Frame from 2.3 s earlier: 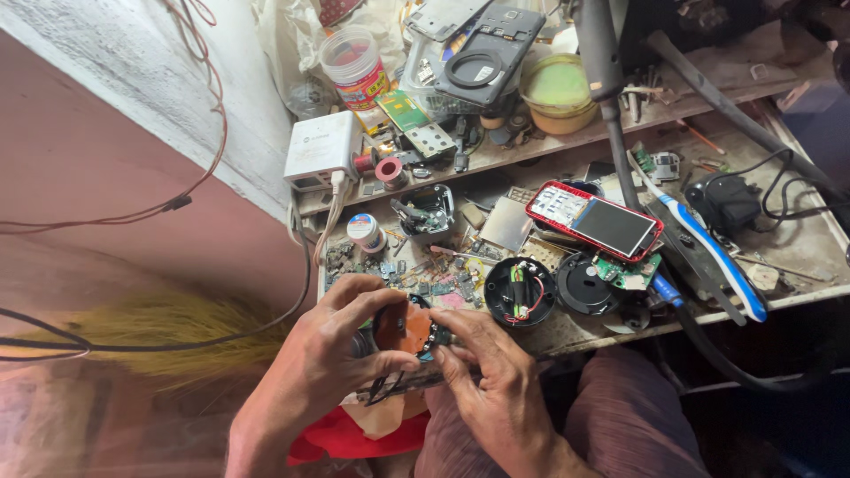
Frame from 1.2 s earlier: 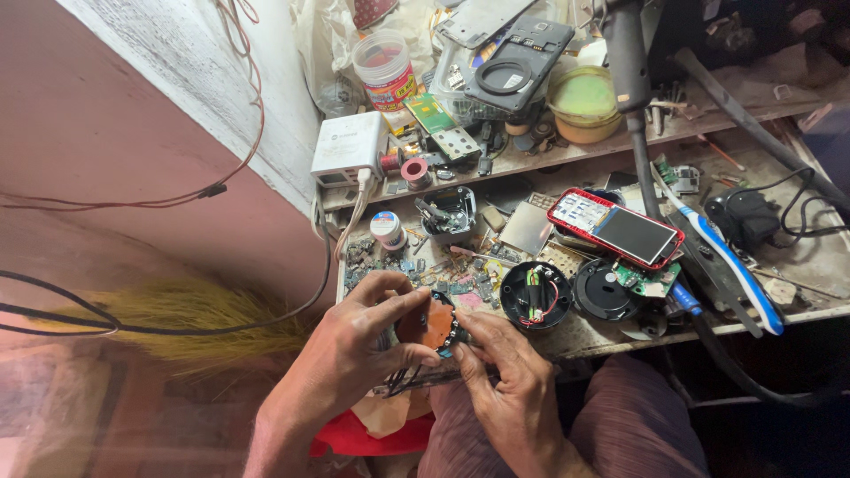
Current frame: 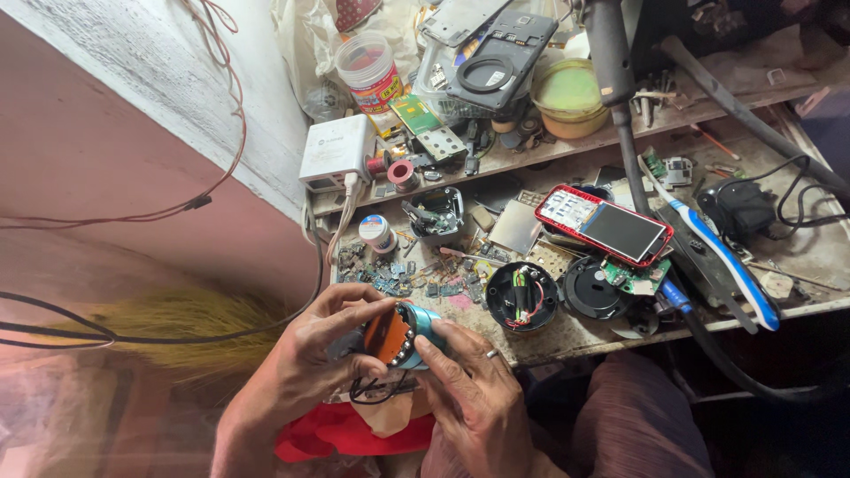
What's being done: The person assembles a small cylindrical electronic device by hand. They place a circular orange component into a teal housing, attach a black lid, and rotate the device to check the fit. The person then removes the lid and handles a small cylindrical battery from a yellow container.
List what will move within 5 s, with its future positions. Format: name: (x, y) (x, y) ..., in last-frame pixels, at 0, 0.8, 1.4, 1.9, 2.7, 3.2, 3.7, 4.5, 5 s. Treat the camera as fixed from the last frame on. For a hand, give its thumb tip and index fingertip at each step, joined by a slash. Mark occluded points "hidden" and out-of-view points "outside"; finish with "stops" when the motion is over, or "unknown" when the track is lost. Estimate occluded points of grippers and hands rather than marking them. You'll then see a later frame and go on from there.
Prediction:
teal cylindrical housing: (414, 332) (387, 365) (370, 391) (354, 390) (356, 386) (351, 390) (353, 392) (351, 397) (353, 404)
round orange circuit board: (388, 335) (377, 351) (359, 372) (349, 380) (355, 368) (351, 373) stops
left hand: (385, 378)/(393, 305) (358, 390)/(357, 355) (342, 416)/(342, 380) (348, 423)/(291, 366) (359, 425)/(332, 370) (356, 434)/(304, 354) (358, 435)/(310, 371) (351, 435)/(286, 363) (363, 440)/(317, 401)
right hand: (423, 382)/(420, 338) (412, 379)/(414, 337) (383, 408)/(383, 357) (366, 418)/(378, 367) (369, 409)/(389, 351) (375, 412)/(391, 355) (398, 389)/(392, 354) (364, 379)/(399, 350) (369, 371)/(400, 349)

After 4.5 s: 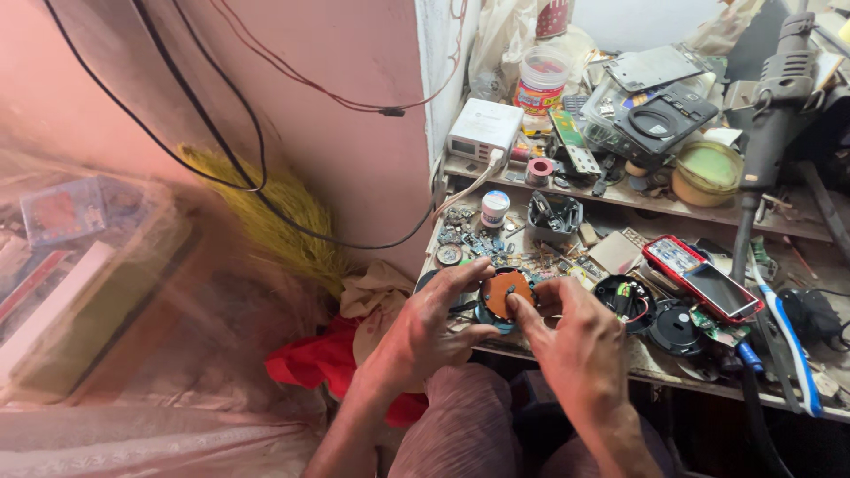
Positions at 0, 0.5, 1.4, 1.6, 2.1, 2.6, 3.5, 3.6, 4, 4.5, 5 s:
teal cylindrical housing: (503, 309) (495, 317) (507, 281) (506, 277) (506, 275) (507, 277) (507, 279) (507, 281) (518, 278) (527, 282) (525, 283)
round orange circuit board: (509, 293) (500, 296) (508, 258) (507, 253) (506, 251) (506, 252) (509, 256) (509, 257) (521, 254) stops
left hand: (494, 336)/(483, 258) (497, 345)/(492, 297) (522, 285)/(500, 244) (520, 279)/(501, 240) (522, 278)/(494, 238) (525, 283)/(486, 239) (522, 296)/(497, 248) (521, 299)/(500, 248) (530, 295)/(510, 248) stops
right hand: (513, 302)/(544, 293) (516, 299)/(536, 295) (518, 315)/(525, 247) (520, 309)/(521, 245) (522, 310)/(522, 244) (524, 313)/(524, 246) (519, 313)/(521, 247) (523, 317)/(521, 248) (522, 343)/(558, 282) (568, 382)/(592, 350) (547, 351)/(575, 309)

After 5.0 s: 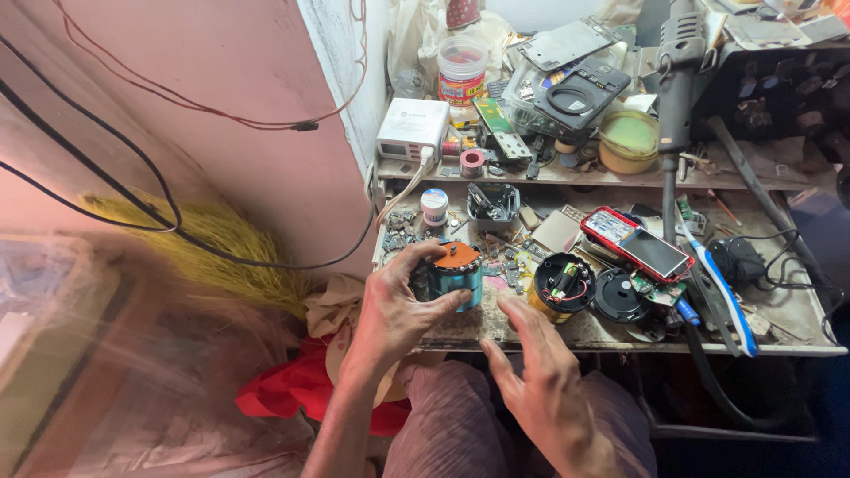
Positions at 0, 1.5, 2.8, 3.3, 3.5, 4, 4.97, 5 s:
teal cylindrical housing: (457, 280) (472, 329) (469, 324) (471, 323) (473, 323) (470, 324) (460, 302) (461, 301)
round orange circuit board: (454, 256) (461, 298) (470, 317) (473, 317) (474, 317) (472, 319) (464, 282) (465, 282)
left hand: (466, 297)/(443, 250) (459, 355)/(458, 291) (462, 364)/(459, 304) (466, 362)/(461, 305) (470, 359)/(463, 304) (468, 359)/(463, 305) (471, 322)/(455, 266) (472, 322)/(456, 266)
right hand: (489, 344)/(507, 298) (450, 360)/(501, 281) (493, 357)/(496, 285) (495, 358)/(499, 284) (497, 356)/(497, 284) (498, 361)/(497, 282) (491, 314)/(497, 291) (491, 314)/(497, 291)

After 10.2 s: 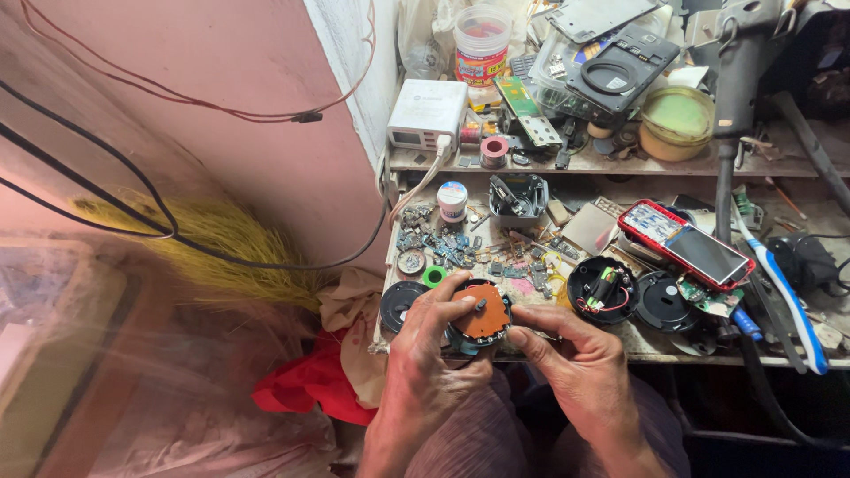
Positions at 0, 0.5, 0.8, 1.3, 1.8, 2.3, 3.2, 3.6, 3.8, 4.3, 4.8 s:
teal cylindrical housing: (477, 327) (475, 327) (479, 326) (493, 323) (495, 325) (498, 328) (517, 338) (506, 327) (507, 329) (507, 325) (500, 319)
round orange circuit board: (481, 311) (479, 311) (480, 312) (491, 320) (493, 324) (498, 330) (512, 359) (515, 349) (515, 347) (506, 327) (497, 321)
left hand: (483, 357)/(469, 299) (482, 360)/(466, 301) (490, 355)/(468, 301) (492, 360)/(483, 306) (492, 365)/(485, 309) (499, 373)/(490, 318) (510, 396)/(512, 344) (498, 396)/(458, 310) (486, 361)/(463, 307) (404, 346)/(377, 298) (416, 358)/(395, 308)
right hand: (515, 339)/(515, 312) (514, 340)/(514, 311) (520, 347)/(522, 305) (510, 359)/(533, 294) (500, 366)/(521, 286) (504, 373)/(523, 290) (527, 367)/(519, 295) (529, 360)/(526, 292) (527, 357)/(525, 294) (521, 335)/(522, 291) (511, 330)/(518, 285)

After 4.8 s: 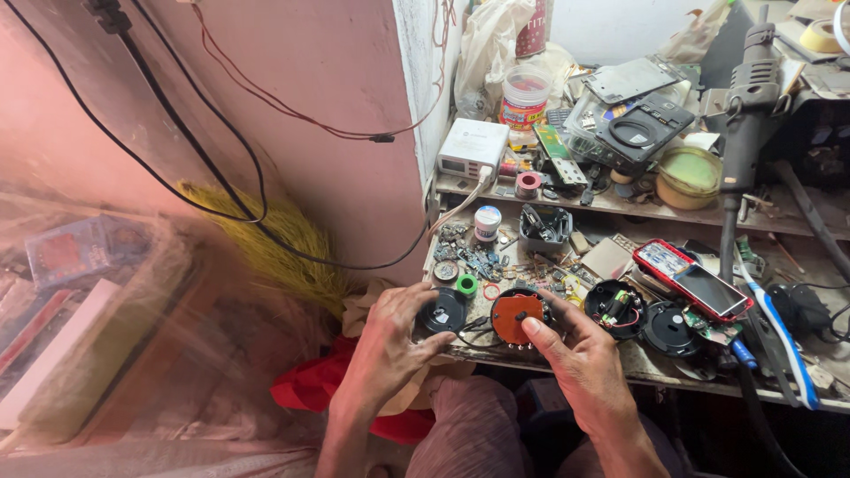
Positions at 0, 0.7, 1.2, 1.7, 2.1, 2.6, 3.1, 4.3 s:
teal cylindrical housing: (521, 317) (531, 324) (528, 326) (520, 324) (520, 326) (514, 327) (507, 350) (491, 338)
round orange circuit board: (518, 319) (530, 325) (525, 328) (519, 323) (519, 321) (514, 322) (510, 344) (500, 317)
round black lid with white sticker: (442, 311) (451, 307) (443, 311) (411, 293) (441, 307) (460, 312) (497, 314) (467, 304)
left hand: (448, 339)/(434, 296) (459, 330)/(458, 321) (449, 341)/(434, 273) (426, 324)/(394, 248) (450, 342)/(422, 254) (463, 353)/(449, 257) (473, 348)/(516, 250) (469, 339)/(454, 249)
right hand: (530, 325)/(537, 292) (544, 333)/(549, 299) (540, 337)/(540, 302) (537, 327)/(533, 298) (539, 325)/(531, 297) (535, 324)/(527, 303) (529, 321)/(510, 301) (508, 304)/(521, 299)

